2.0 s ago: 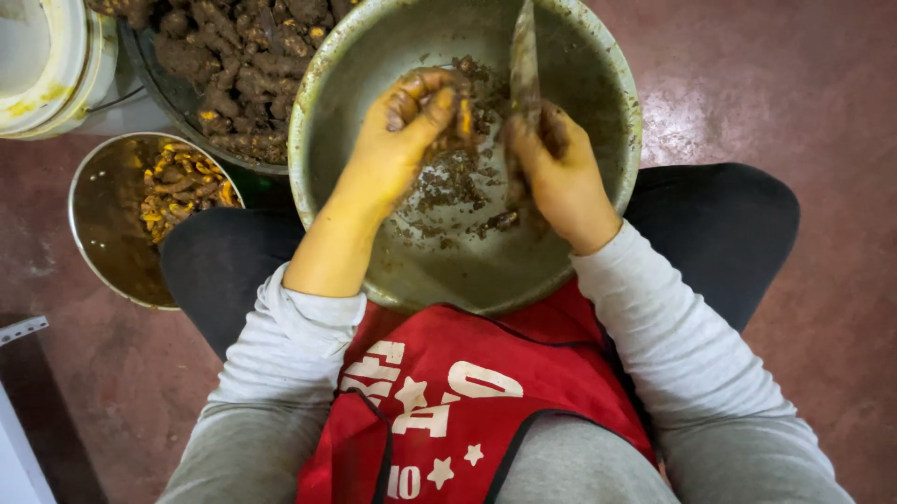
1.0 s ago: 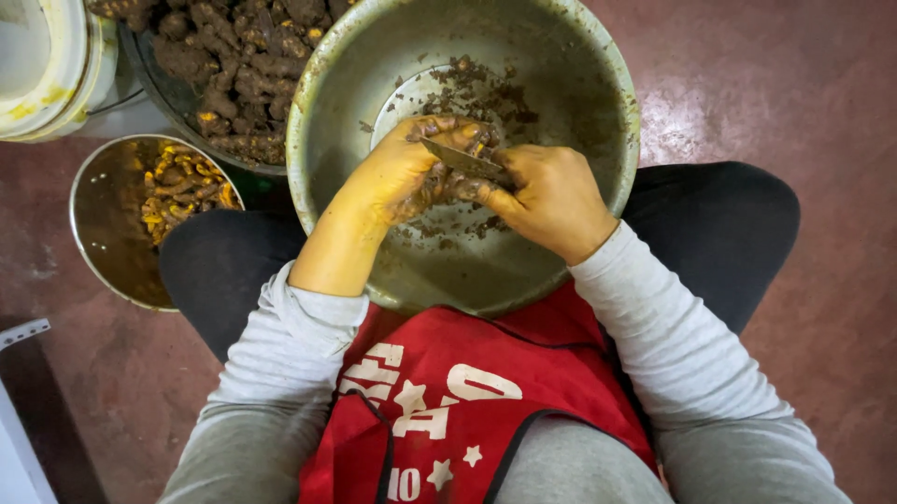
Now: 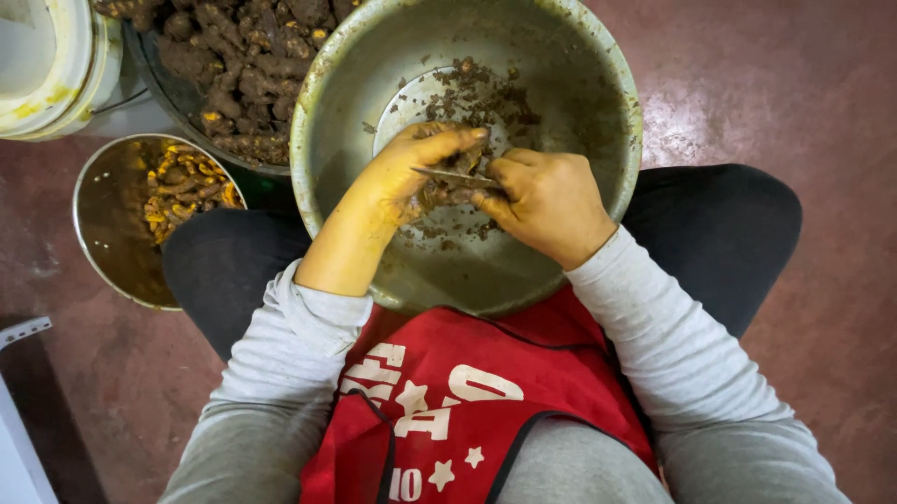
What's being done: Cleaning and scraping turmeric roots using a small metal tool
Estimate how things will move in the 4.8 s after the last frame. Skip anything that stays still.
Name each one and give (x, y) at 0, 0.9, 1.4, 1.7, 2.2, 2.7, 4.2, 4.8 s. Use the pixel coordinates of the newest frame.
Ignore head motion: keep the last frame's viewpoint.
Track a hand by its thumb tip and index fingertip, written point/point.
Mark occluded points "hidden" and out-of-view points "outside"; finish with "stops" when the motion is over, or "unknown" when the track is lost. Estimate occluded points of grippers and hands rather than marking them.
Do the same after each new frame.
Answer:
small metal knife: (468, 179) (486, 120) (490, 127) (485, 157) (486, 133) (481, 144) (482, 149) (471, 162)
slender turmeric root: (469, 157) (472, 136) (469, 142) (467, 138) (464, 140) (462, 130) (463, 134) (465, 137)
left hand: (478, 135)/(473, 152) (463, 112)/(467, 113) (476, 114)/(475, 121) (463, 101)/(467, 128) (459, 116)/(466, 106) (462, 120)/(468, 108) (466, 108)/(461, 118) (468, 104)/(456, 118)
right hand: (472, 193)/(501, 188) (465, 174)/(510, 149) (469, 183)/(506, 150) (484, 178)/(516, 180) (461, 192)/(511, 159) (473, 175)/(511, 172) (455, 195)/(504, 169) (470, 181)/(501, 176)

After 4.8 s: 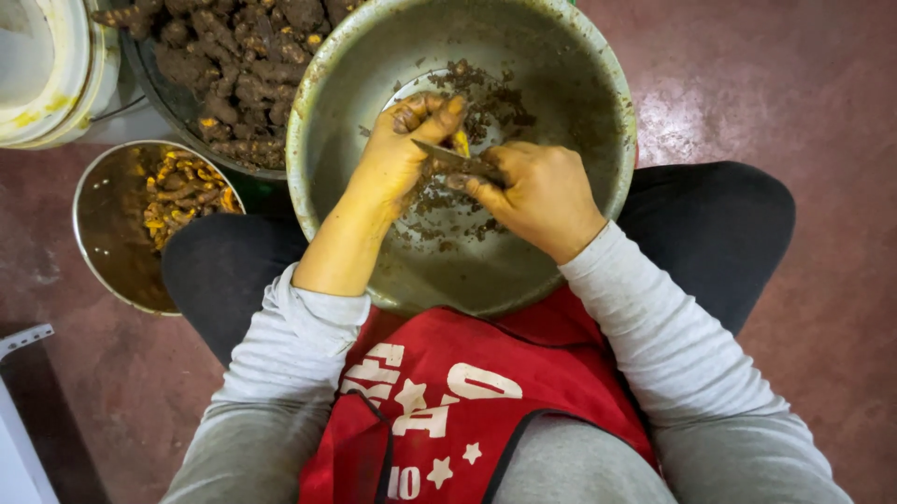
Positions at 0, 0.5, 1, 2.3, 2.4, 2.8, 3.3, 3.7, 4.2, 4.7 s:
small metal knife: (467, 164) (473, 156) (455, 193) (480, 106) (492, 81) (497, 77) (489, 99) (477, 102) (456, 135) (466, 116)
slender turmeric root: (460, 139) (461, 132) (442, 115) (448, 137) (448, 137) (446, 134) (444, 137) (439, 129) (427, 130) (445, 130)
left hand: (462, 106)/(450, 120) (458, 101)/(448, 112) (428, 79)/(433, 94) (448, 105)/(450, 118) (449, 105)/(456, 117) (435, 84)/(456, 117) (449, 105)/(444, 126) (439, 95)/(451, 110) (432, 95)/(442, 107) (435, 107)/(436, 113)
right hand: (466, 183)/(496, 177) (473, 171)/(504, 172) (457, 211)/(484, 200) (489, 139)/(500, 149) (501, 117)/(511, 135) (505, 112)/(518, 136) (499, 133)/(506, 133) (481, 137)/(500, 143) (465, 162)/(485, 163) (478, 151)/(491, 158)

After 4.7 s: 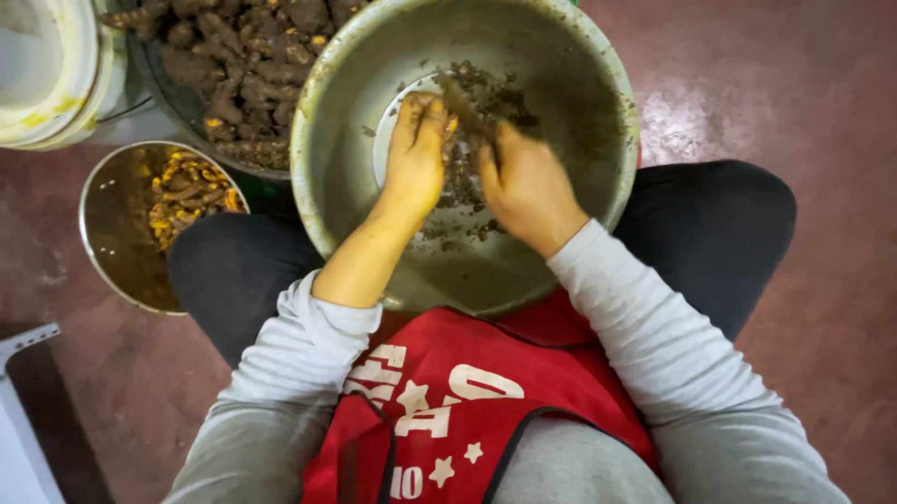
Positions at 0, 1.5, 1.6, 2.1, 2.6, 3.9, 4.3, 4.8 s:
small metal knife: (469, 115) (467, 168) (466, 167) (470, 165) (469, 151) (449, 159) (470, 132) (433, 174)
left hand: (439, 105)/(440, 112) (151, 128)/(131, 126) (230, 94)/(213, 71) (275, 69)/(285, 51) outside (329, 96)/(439, 90) (332, 87)/(443, 85) (339, 98)/(428, 97)
right hand: (482, 150)/(494, 157) (486, 183)/(507, 183) (482, 183)/(504, 183) (488, 183)/(510, 184) (489, 172)/(511, 172) (466, 188)/(482, 191) (483, 167)/(496, 164) (460, 209)/(469, 203)

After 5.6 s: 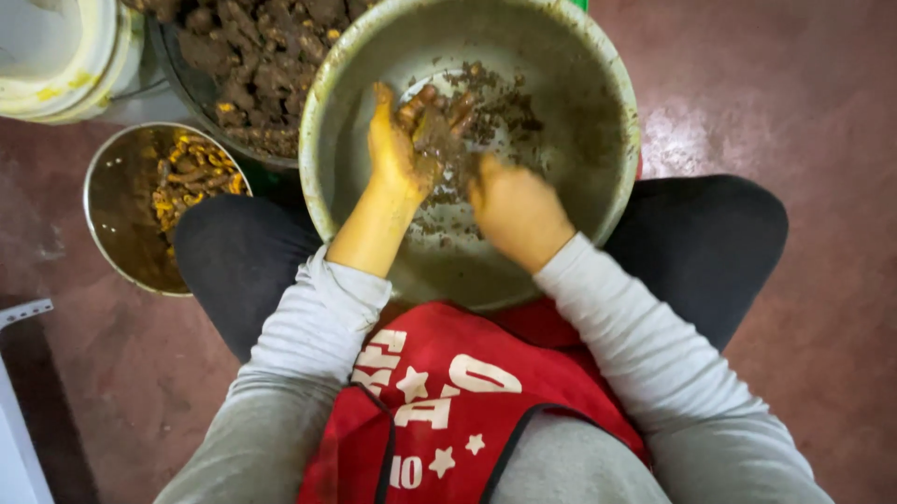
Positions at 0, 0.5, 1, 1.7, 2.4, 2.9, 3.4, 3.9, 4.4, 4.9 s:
small metal knife: (454, 155) (453, 160) (460, 155) (479, 137) (494, 95) (479, 116) (481, 109) (488, 102) (497, 76) (472, 98)
short turmeric root: (426, 126) (424, 125) (433, 121) (445, 123) (455, 129) (447, 129) (445, 116) (452, 123) (447, 115) (444, 124)
left hand: (381, 83)/(429, 98) (362, 82)/(448, 89) (365, 70)/(461, 83) (426, 77)/(468, 77) (447, 163)/(475, 94) (441, 159)/(470, 97) (431, 143)/(459, 75) (436, 142)/(472, 91) (432, 126)/(463, 86) (439, 85)/(467, 101)
right hand: (471, 184)/(487, 181) (474, 199)/(485, 193) (472, 191)/(489, 191) (481, 168)/(503, 177) (505, 128)/(517, 125) (487, 148)/(498, 138) (484, 135)/(504, 149) (493, 129)/(511, 143) (507, 110)/(520, 139) (479, 131)/(473, 135)

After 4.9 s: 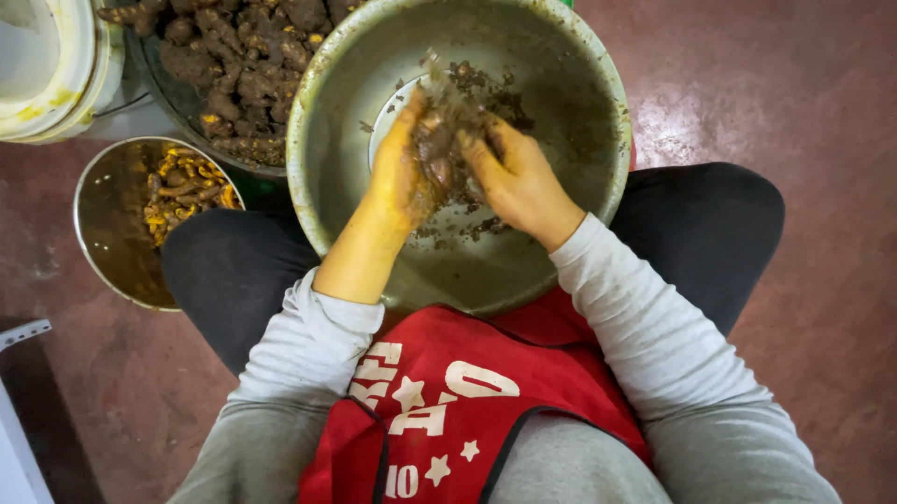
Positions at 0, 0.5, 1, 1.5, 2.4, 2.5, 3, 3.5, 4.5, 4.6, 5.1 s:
small metal knife: (454, 104) (455, 137) (444, 158) (441, 151) (441, 167) (443, 157) (432, 172) (428, 168) (420, 171) (417, 182) (456, 128)
short turmeric root: (428, 132) (416, 128) (413, 123) (409, 117) (406, 120) (407, 118) (406, 122) (402, 119) (400, 123) (402, 128) (408, 123)
left hand: (420, 93)/(449, 107) (351, 91)/(434, 88) (349, 92)/(438, 94) (344, 90)/(434, 86) (340, 92)/(428, 92) (340, 90)/(429, 95) (343, 94)/(422, 96) (325, 89)/(435, 89) (295, 104)/(412, 91) (295, 104)/(410, 86) (338, 69)/(434, 74)
right hand: (463, 137)/(458, 141) (466, 172)/(482, 168) (453, 192)/(470, 184) (460, 186)/(476, 178) (457, 196)/(476, 189) (456, 191)/(474, 183) (446, 202)/(463, 192) (444, 199)/(459, 188) (441, 208)/(455, 199) (434, 213)/(450, 206) (470, 166)/(488, 162)

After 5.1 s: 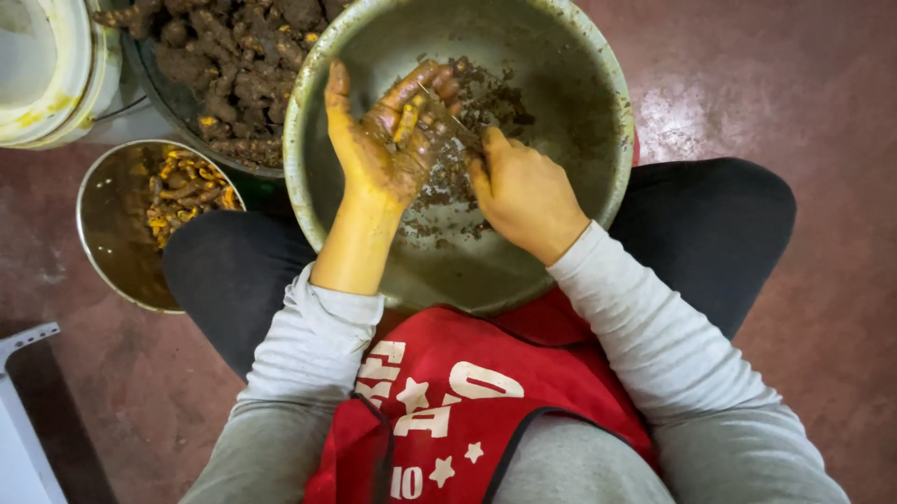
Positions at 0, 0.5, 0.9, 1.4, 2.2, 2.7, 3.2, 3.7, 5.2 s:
small metal knife: (457, 125) (451, 127) (437, 161) (430, 158) (475, 86) (453, 125) (473, 92) (444, 137) (478, 106)
short turmeric root: (408, 120) (404, 131) (405, 128) (407, 122) (438, 116) (426, 125) (436, 119) (425, 133) (437, 118)
left hand: (336, 67)/(433, 70) (329, 81)/(431, 81) (358, 89)/(423, 90) (345, 83)/(425, 96) (441, 151)/(456, 80) (440, 136)/(446, 109) (439, 159)/(438, 80) (416, 106)/(440, 91) (433, 144)/(443, 91)
right hand: (472, 162)/(490, 158) (462, 167)/(476, 139) (445, 198)/(455, 189) (446, 182)/(466, 170) (487, 123)/(508, 133) (459, 152)/(475, 153) (482, 128)/(498, 137) (450, 158)/(470, 147) (473, 139)/(492, 139)

